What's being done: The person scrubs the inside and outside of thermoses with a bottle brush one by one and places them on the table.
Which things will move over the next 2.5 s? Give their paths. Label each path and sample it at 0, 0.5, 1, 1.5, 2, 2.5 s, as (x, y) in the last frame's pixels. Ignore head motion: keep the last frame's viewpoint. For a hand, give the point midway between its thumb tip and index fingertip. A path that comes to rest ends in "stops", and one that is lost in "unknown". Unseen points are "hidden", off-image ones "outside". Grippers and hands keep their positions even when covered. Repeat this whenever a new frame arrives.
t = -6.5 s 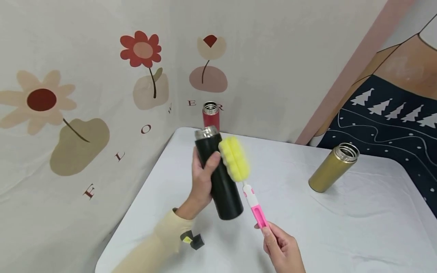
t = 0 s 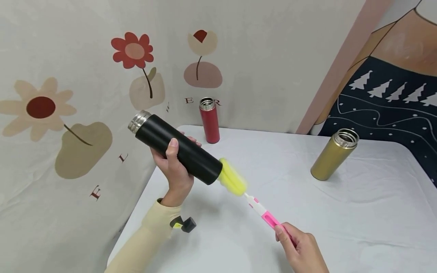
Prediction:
black thermos: (176, 148) (175, 147) (178, 150) (179, 148) (206, 144) (247, 143)
pink bottle brush with yellow sponge head: (257, 206) (250, 220) (267, 210) (253, 212) (277, 217) (308, 218)
left hand: (162, 135) (161, 136) (163, 138) (165, 139) (195, 135) (240, 134)
right hand: (271, 236) (265, 246) (279, 240) (267, 239) (292, 246) (323, 245)

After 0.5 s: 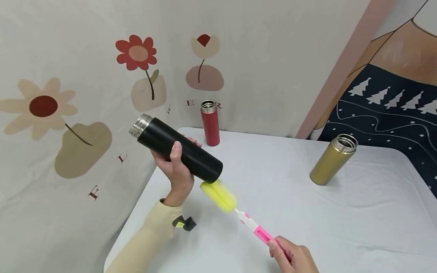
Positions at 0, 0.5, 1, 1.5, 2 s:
black thermos: (177, 149) (180, 152) (181, 150) (208, 146) (248, 146)
pink bottle brush with yellow sponge head: (250, 222) (266, 213) (252, 214) (277, 220) (307, 222)
left hand: (163, 138) (165, 140) (167, 140) (197, 137) (241, 137)
right hand: (265, 249) (278, 242) (267, 242) (291, 249) (322, 248)

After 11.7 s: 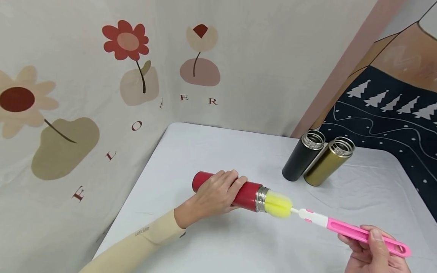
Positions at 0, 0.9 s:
right hand: (370, 228) (361, 228)

